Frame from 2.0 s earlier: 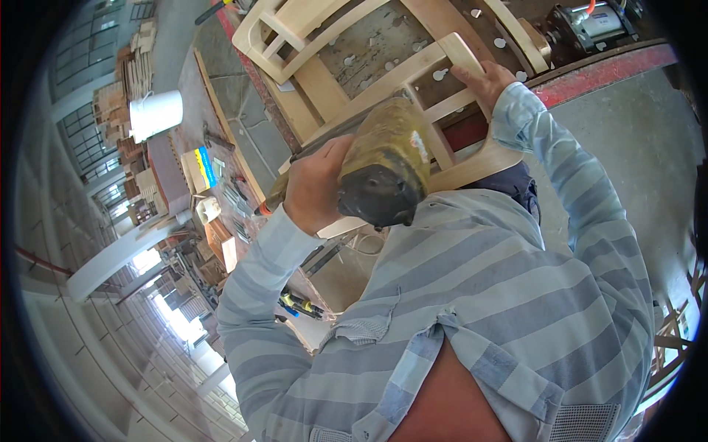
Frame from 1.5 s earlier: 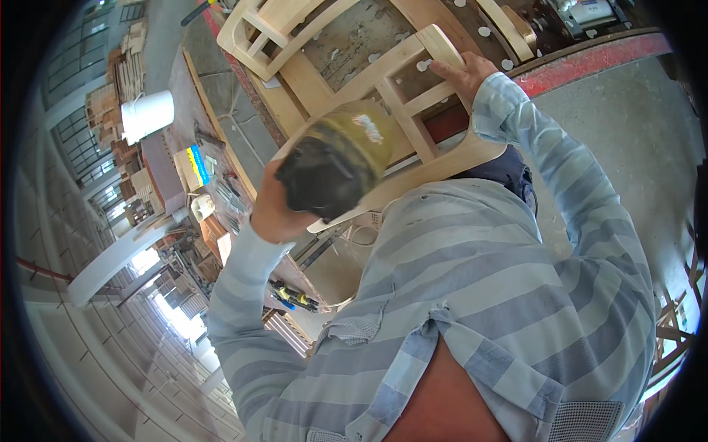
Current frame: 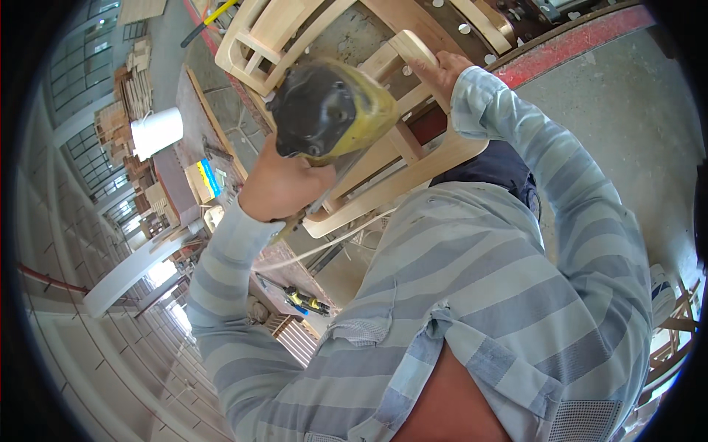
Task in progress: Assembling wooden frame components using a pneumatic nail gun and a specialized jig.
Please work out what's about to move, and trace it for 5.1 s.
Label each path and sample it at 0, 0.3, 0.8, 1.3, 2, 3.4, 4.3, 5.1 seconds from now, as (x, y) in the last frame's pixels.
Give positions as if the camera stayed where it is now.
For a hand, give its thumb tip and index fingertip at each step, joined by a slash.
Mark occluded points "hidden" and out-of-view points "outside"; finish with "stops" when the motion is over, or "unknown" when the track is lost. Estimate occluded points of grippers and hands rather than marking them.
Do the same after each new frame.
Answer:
yellow pneumatic nail gun: (337, 116) (331, 115) (307, 90) (343, 13) (381, 63) (436, 206) (344, 87) (353, 82)
light wooden frame with center panel: (382, 146) (401, 134) (385, 131) (365, 137) (369, 147) (358, 150) (402, 137) (405, 133)
left hand: (328, 159)/(332, 146) (337, 178)/(334, 176) (330, 139)/(325, 155) (325, 67)/(307, 81) (351, 104)/(350, 83) (415, 232)/(414, 184) (348, 150)/(357, 142) (342, 152)/(346, 150)
right hand: (412, 62)/(437, 71) (420, 57)/(438, 70) (421, 68)/(435, 74) (422, 82)/(432, 75) (421, 79)/(429, 73) (415, 63)/(430, 68) (416, 56)/(429, 67) (417, 56)/(433, 72)

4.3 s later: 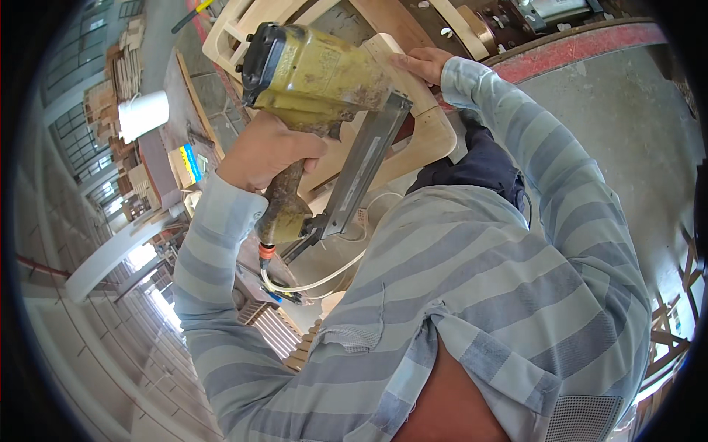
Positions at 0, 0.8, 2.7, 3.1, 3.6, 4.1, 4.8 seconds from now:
yellow pneumatic nail gun: (315, 91) (325, 85) (470, 286) (498, 284) (488, 276) (455, 260) (456, 239)
light wooden frame with center panel: (371, 138) (375, 135) (333, 290) (359, 317) stops
light wooden frame with center panel: (257, 17) (257, 17) (257, 17) (257, 17) (257, 17) (257, 17) outside
left hand: (314, 150)/(323, 143) (309, 152)/(313, 149) (480, 287)/(484, 285) (503, 280)/(508, 276) (497, 270)/(500, 270) (468, 263)/(469, 272) (472, 243)/(476, 249)
right hand: (393, 60)/(408, 70) (396, 60)/(412, 75) (307, 266)/(304, 259) (343, 304)/(338, 297) (327, 296)/(329, 294) (282, 47)/(278, 37) outside

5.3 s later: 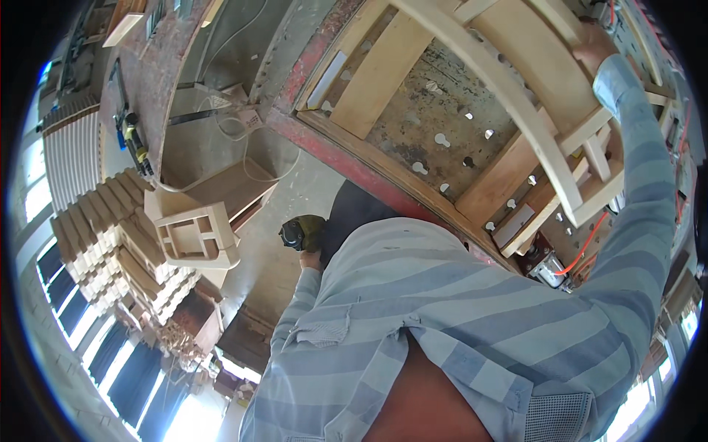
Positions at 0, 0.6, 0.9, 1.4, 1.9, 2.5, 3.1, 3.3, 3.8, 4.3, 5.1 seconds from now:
yellow pneumatic nail gun: (304, 233) (273, 215) (201, 216) (175, 91) (220, 35) (225, 38) (269, 131) (263, 129) (227, 107) (217, 130) (215, 138)
light wooden frame with center panel: (531, 66) (411, 157) (395, 158) (401, 149) (389, 155) (386, 158) (383, 154) stops
left hand: (318, 248)/(312, 253) (286, 231)/(281, 233) (221, 230)/(220, 225) (175, 134)/(181, 125) (200, 82)/(197, 85) (204, 95)/(200, 97) (240, 151)/(260, 124) (238, 145)/(261, 117) (204, 161)/(216, 142) (208, 179)/(212, 165) (192, 197)/(197, 189)
right hand: (577, 49)/(569, 28) (452, 134)/(452, 113) (436, 134)/(438, 112) (506, 178)/(528, 173) (501, 209)/(496, 206) (498, 211)/(493, 210) (505, 197)/(499, 195) (503, 201)/(498, 199) (506, 199)/(500, 198) stops

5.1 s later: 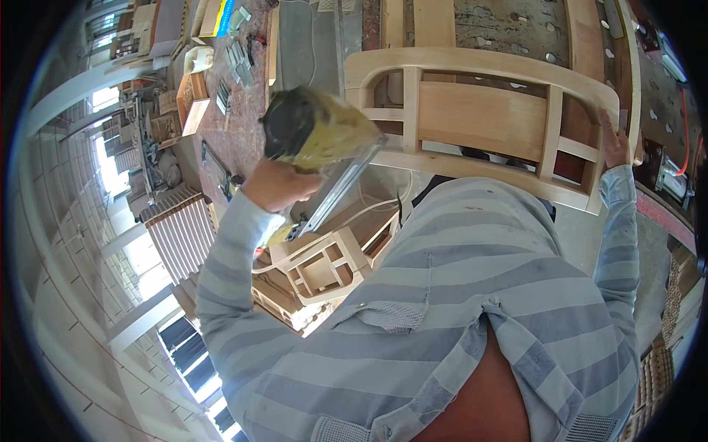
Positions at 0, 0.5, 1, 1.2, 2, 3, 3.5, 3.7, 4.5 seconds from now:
yellow pneumatic nail gun: (319, 133) (304, 180) (290, 173) (285, 149) (324, 113) (627, 70) (610, 69) (597, 78) (544, 128)
light wooden frame with center panel: (482, 122) (493, 120) (498, 121) (499, 118) (471, 119) (508, 122) (497, 116) (499, 126) (539, 118)
left hand: (309, 187)/(314, 181) (308, 219)/(307, 206) (301, 209)/(300, 199) (297, 190)/(297, 180) (325, 152)/(324, 144) (608, 107)/(600, 105) (590, 118)/(585, 114) (572, 136)/(566, 131) (522, 202)/(507, 206)
right hand: (604, 120)/(600, 116) (608, 129)/(606, 118) (607, 130)/(604, 118) (607, 128)/(605, 116) (603, 118)/(596, 114) (596, 90)/(567, 91) (597, 88)/(573, 91) (598, 88)/(572, 88) (597, 97)/(571, 92)

